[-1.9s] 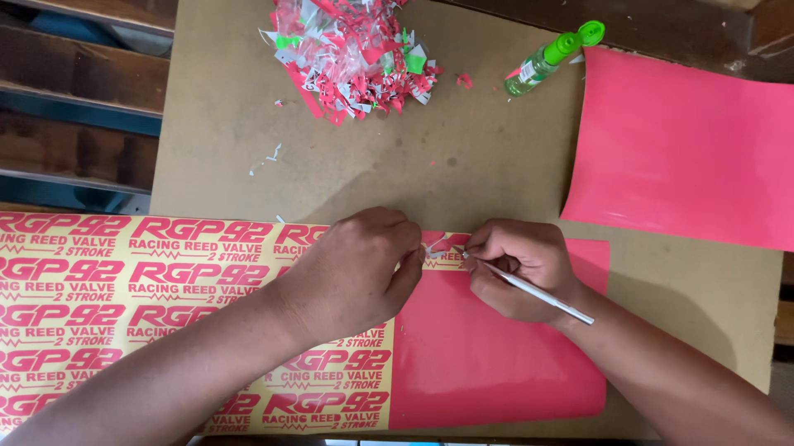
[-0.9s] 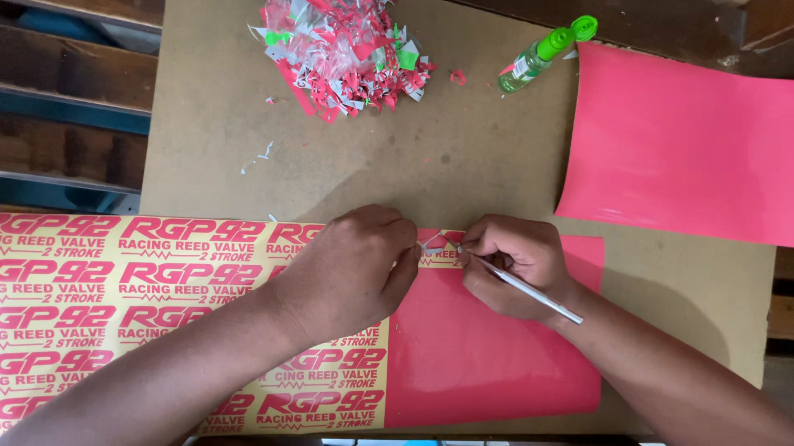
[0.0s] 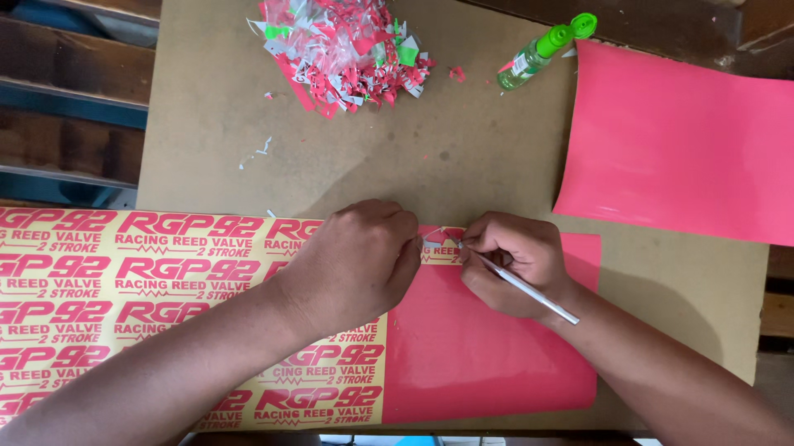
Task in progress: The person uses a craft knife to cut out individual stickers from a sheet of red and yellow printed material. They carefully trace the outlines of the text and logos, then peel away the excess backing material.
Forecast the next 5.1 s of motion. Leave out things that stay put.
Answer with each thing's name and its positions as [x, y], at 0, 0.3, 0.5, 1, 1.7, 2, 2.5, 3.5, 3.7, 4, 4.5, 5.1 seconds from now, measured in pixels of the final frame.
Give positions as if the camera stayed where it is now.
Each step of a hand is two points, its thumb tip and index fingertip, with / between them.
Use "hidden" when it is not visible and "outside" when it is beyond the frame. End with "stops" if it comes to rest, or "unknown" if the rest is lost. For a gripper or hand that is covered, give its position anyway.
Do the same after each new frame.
silver craft knife: [515, 281] [513, 279] [513, 279] [515, 279] [513, 277] [512, 276] [522, 275] [475, 234] [466, 232] [474, 235] [530, 244] [516, 255]
small pink vinyl scrap: [431, 237] [432, 236] [431, 237] [431, 236] [431, 236] [431, 235] [430, 235] [424, 237] [424, 235] [422, 236] [420, 238] [413, 238]
left hand: [407, 242]/[399, 255] [408, 241]/[400, 254] [407, 242]/[400, 255] [404, 239]/[399, 255] [407, 236]/[399, 254] [405, 238]/[397, 256] [404, 235]/[397, 253] [400, 241]/[392, 256] [399, 238]/[391, 257] [400, 239]/[389, 257] [396, 245]/[392, 261] [394, 255]/[381, 270]
right hand: [461, 247]/[469, 256] [460, 244]/[469, 253] [458, 243]/[469, 252] [460, 243]/[468, 250] [460, 245]/[468, 251] [457, 243]/[465, 248] [468, 240]/[473, 247] [458, 210]/[470, 208] [447, 212]/[464, 211] [459, 210]/[471, 210] [524, 218]/[503, 225] [498, 245]/[462, 235]

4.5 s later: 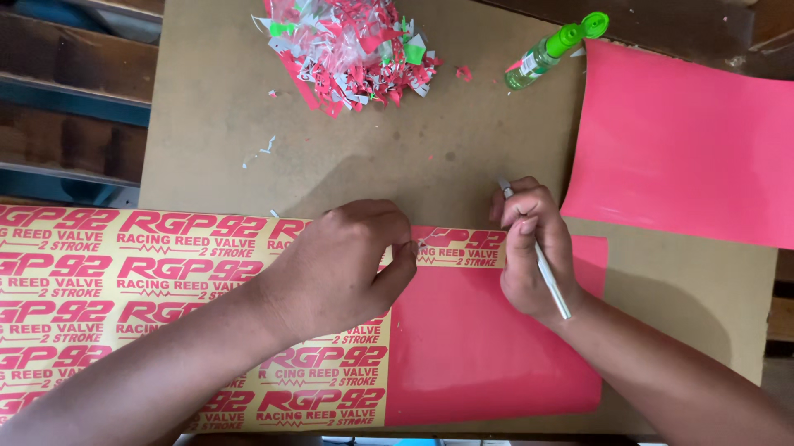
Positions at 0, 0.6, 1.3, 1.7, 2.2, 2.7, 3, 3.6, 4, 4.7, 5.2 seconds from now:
silver craft knife: [536, 248] [522, 259] [513, 258] [511, 259] [514, 264] [506, 263] stops
small pink vinyl scrap: [424, 240] [418, 241] [423, 243] [416, 242] [413, 240] [405, 238] [403, 238] [396, 234] [380, 246] hidden hidden
left hand: [400, 247]/[396, 264] [398, 258]/[385, 272] [403, 250]/[395, 269] [397, 241]/[399, 259] [395, 242]/[401, 257] [388, 231]/[385, 256] [387, 230]/[375, 258] [381, 223]/[363, 254] [365, 237]/[368, 265] [262, 317]/[243, 330] outside/[290, 12]
right hand: [531, 222]/[508, 228] [504, 249]/[467, 238] [486, 238]/[462, 239] [487, 240]/[466, 242] [489, 247]/[466, 245] [480, 248]/[463, 240] [473, 247]/[456, 239] stops

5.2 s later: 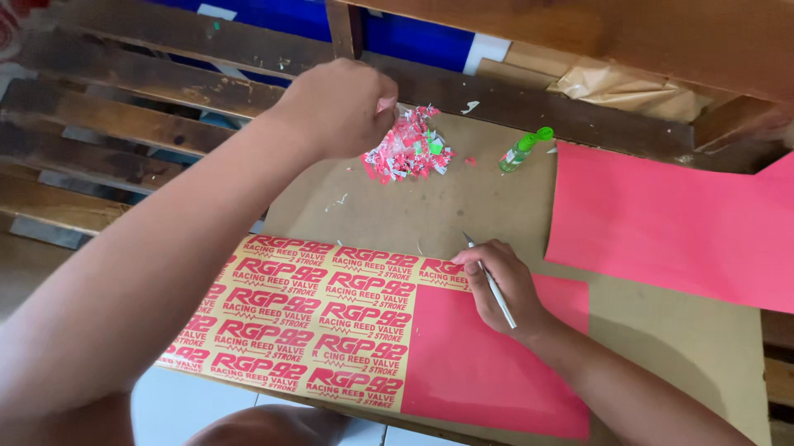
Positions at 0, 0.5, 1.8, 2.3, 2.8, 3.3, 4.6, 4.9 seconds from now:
silver craft knife: [490, 281] [489, 280] [492, 281] [492, 281] [495, 279] [495, 277] [494, 277] [519, 275]
left hand: [386, 111]/[369, 124] [398, 122]/[396, 106] [415, 133]/[385, 123] [429, 127]/[417, 115] [413, 128]/[422, 115] [407, 151]/[410, 75] [415, 142]/[414, 135] [412, 161]/[420, 127]
right hand: [470, 262]/[458, 265] [467, 259]/[457, 261] [472, 258]/[467, 266] [473, 254]/[463, 259] [474, 255]/[464, 260] [475, 255]/[465, 259] [474, 256]/[464, 260] [522, 260]/[484, 258]

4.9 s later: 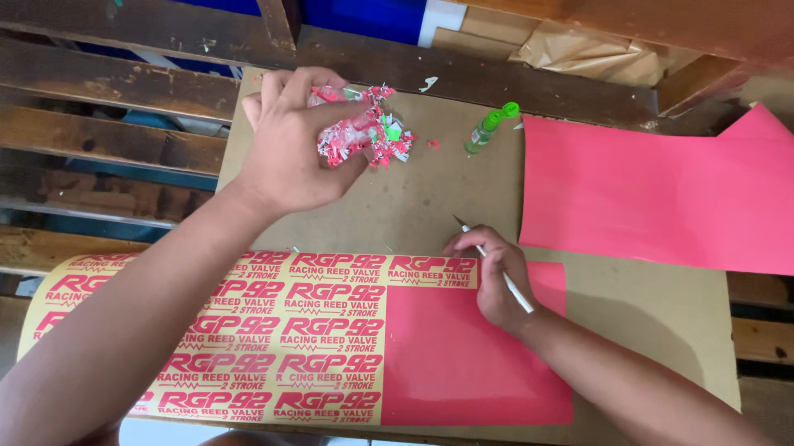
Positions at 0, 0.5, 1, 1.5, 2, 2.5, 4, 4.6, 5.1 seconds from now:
silver craft knife: [495, 268] [511, 273] [513, 282] [496, 296] [485, 307] [479, 306] stops
left hand: [367, 154]/[371, 113] [411, 360]/[439, 312] [411, 355]/[433, 308] [413, 358]/[432, 311] [412, 362]/[431, 309] [408, 364]/[430, 304] stops
right hand: [496, 254]/[457, 251] [504, 241]/[476, 240] [471, 262]/[472, 251] [456, 269]/[471, 279] [446, 279]/[459, 283] stops

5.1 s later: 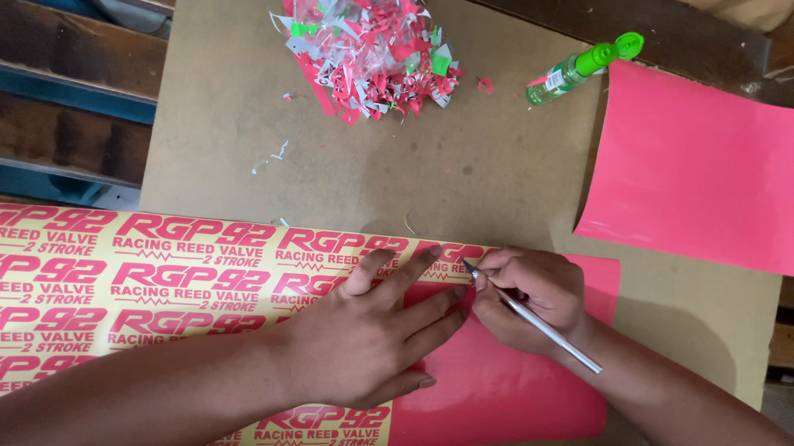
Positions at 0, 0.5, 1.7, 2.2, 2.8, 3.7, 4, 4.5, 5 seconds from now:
silver craft knife: [531, 318] [536, 307] [546, 127] [645, 286] [601, 306] [550, 310] stops
right hand: [482, 273]/[505, 295] [484, 264]/[498, 280] [486, 101]/[497, 115] [589, 263]/[590, 256] [540, 278]/[539, 272] [489, 276]/[506, 287] stops

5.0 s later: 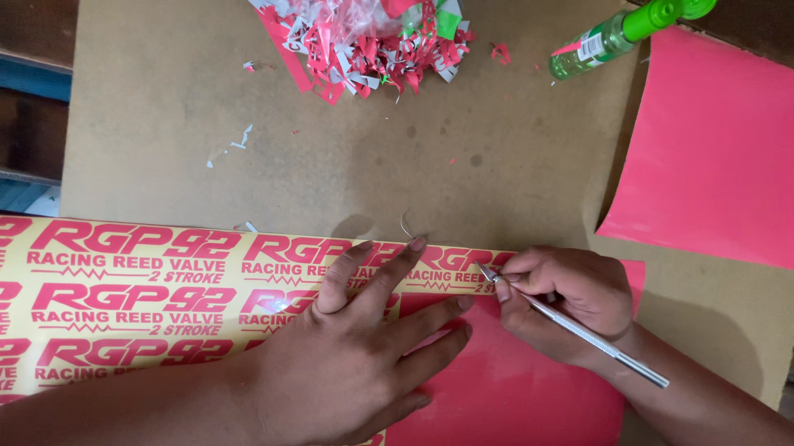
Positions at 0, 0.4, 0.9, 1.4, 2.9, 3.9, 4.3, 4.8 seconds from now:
silver craft knife: [572, 327] [586, 329] [583, 328] [584, 329] [579, 328] [567, 328] [589, 322] [569, 327]
right hand: [496, 283]/[518, 297] [509, 283]/[532, 295] [505, 280]/[524, 294] [511, 282]/[528, 295] [507, 277]/[517, 299] [494, 287]/[514, 300] [511, 285]/[536, 294] [497, 281]/[512, 291]

